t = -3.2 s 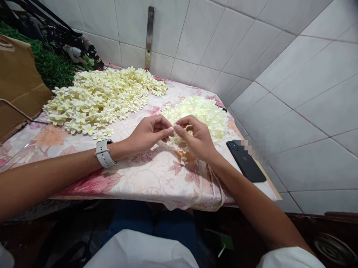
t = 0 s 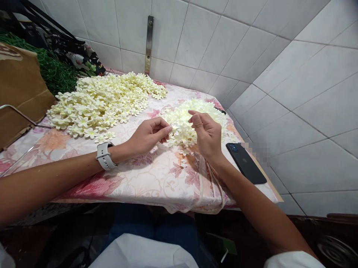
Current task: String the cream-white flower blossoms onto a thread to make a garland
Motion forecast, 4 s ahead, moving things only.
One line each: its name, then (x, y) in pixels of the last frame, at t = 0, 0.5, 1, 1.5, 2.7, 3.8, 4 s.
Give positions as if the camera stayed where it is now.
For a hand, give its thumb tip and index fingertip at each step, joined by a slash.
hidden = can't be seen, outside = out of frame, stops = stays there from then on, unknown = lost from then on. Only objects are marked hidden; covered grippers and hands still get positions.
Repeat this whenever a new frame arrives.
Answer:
cream-white blossom cluster: (169, 131) (177, 135) (175, 132) (173, 132) (179, 133) (168, 129) (177, 131)
left hand: (176, 129)/(170, 135) (180, 135)/(174, 139) (180, 133)/(175, 138) (178, 132)/(172, 138) (179, 136)/(176, 137) (170, 126)/(167, 136) (177, 131)/(170, 138)
right hand: (189, 117)/(186, 122) (177, 129)/(179, 138) (176, 129)/(175, 133) (180, 125)/(179, 124) (177, 130)/(179, 136) (183, 124)/(185, 124) (180, 127)/(182, 128)

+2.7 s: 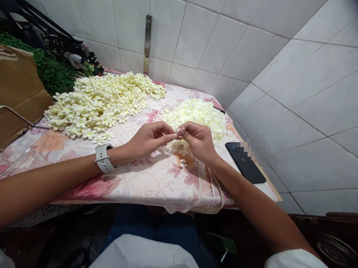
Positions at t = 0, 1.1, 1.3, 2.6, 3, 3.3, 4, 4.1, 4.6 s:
cream-white blossom cluster: (177, 133) (167, 129) (175, 131) hidden hidden hidden hidden hidden hidden
cream-white blossom: hidden hidden hidden hidden (173, 146) (174, 147) (172, 131) (172, 131) hidden
left hand: (178, 136)/(175, 138) (169, 126)/(166, 136) (176, 131)/(169, 138) (145, 114)/(147, 108) (154, 124)/(154, 123) (153, 125)/(153, 127) (175, 132)/(170, 134) (174, 130)/(169, 131) (168, 135)/(170, 128)
right hand: (176, 130)/(178, 136) (182, 124)/(183, 124) (178, 127)/(180, 128) (178, 128)/(175, 115) (199, 113)/(195, 110) (173, 150)/(177, 150) (174, 132)/(174, 136) (175, 132)/(175, 136) (185, 138)/(193, 133)

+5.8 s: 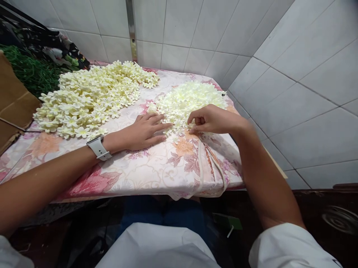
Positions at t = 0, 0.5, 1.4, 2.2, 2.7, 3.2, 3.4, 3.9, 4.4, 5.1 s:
cream-white blossom cluster: hidden hidden hidden hidden hidden hidden (116, 95) (136, 93) (165, 128) (169, 121)
left hand: (164, 138)/(172, 126) (153, 116)/(154, 110) (161, 127)/(165, 115) (183, 108)/(176, 89) (111, 85)/(108, 87) (126, 109)/(119, 105) (123, 96)/(122, 95) (144, 94)/(137, 95) (172, 130)/(162, 127) (173, 124)/(167, 118)
right hand: (188, 131)/(194, 126) (197, 106)/(192, 102) (198, 99)/(192, 100) (203, 85)/(202, 75) (173, 121)/(168, 110) (164, 131)/(160, 126) (165, 129)/(162, 127) (164, 127)/(164, 124) (174, 133)/(177, 138) (169, 125)/(176, 132)

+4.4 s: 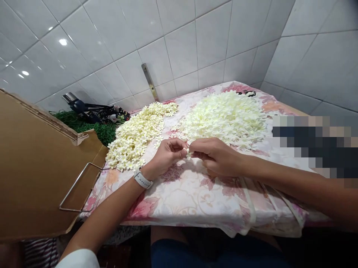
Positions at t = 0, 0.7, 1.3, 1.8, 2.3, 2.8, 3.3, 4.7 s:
cream-white blossom cluster: (188, 152) (189, 146) (197, 144) (193, 145) stops
left hand: (193, 154)/(186, 151) (193, 149)/(187, 143) (199, 152)/(195, 143) (197, 149)/(191, 144) (192, 141)/(191, 143) (195, 144)/(195, 146) (194, 142)/(188, 147) (197, 147)/(187, 143)
right hand: (199, 155)/(202, 160) (190, 150)/(199, 154) (190, 148)/(201, 145) (189, 150)/(199, 149) (188, 146)/(192, 145) (188, 145)/(191, 142) (190, 146)/(195, 149) (194, 136)/(194, 144)

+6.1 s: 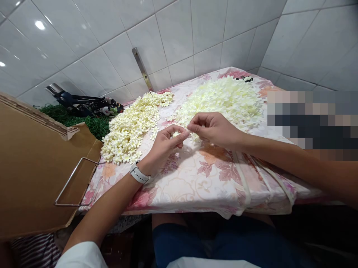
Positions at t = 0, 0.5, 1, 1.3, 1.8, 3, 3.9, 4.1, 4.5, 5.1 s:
cream-white blossom cluster: (180, 134) (179, 134) (176, 131) (181, 136) (183, 136) (174, 129) (186, 132) (186, 133) (180, 134) (182, 134)
left hand: (190, 132)/(185, 135) (188, 130)/(182, 136) (185, 127)/(185, 130) (187, 130)/(190, 130) (184, 128)/(185, 132) (173, 123)/(173, 126) (187, 133)/(185, 132) (190, 136)/(187, 133) (185, 131)/(180, 131) (188, 132)/(182, 132)
right hand: (186, 127)/(193, 131) (204, 113)/(189, 114) (192, 126)/(191, 117) (186, 135)/(187, 129) (188, 135)/(188, 138) (194, 147)/(194, 141) (182, 140)/(192, 135) (183, 135)/(193, 136) (188, 118)/(198, 124) (190, 116)/(200, 115)

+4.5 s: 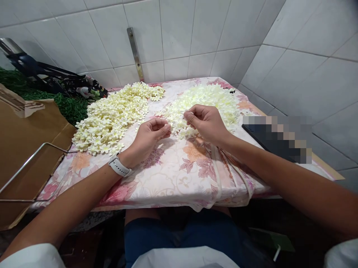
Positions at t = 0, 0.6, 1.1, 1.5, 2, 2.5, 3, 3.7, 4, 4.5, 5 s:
cream-white blossom cluster: (169, 129) (170, 129) (170, 129) (171, 129) (176, 130) (178, 129) (176, 128) (171, 127) (170, 125) (175, 126) (175, 129)
left hand: (175, 126)/(168, 126) (177, 128)/(170, 127) (177, 127)/(170, 128) (176, 128)/(169, 129) (178, 131)/(175, 131) (179, 132)/(176, 132) (178, 129)/(175, 130) (176, 128)/(171, 127) (175, 128)/(172, 124) (177, 128)/(175, 131) (179, 131)/(176, 130)
right hand: (180, 114)/(187, 122) (181, 112)/(190, 114) (183, 110)/(186, 114) (179, 119)/(179, 108) (173, 132)/(180, 134) (173, 134)/(179, 131) (172, 134)/(178, 130) (178, 115)/(182, 121) (178, 117)/(191, 119) (173, 131)/(177, 123) (173, 130)/(179, 133)

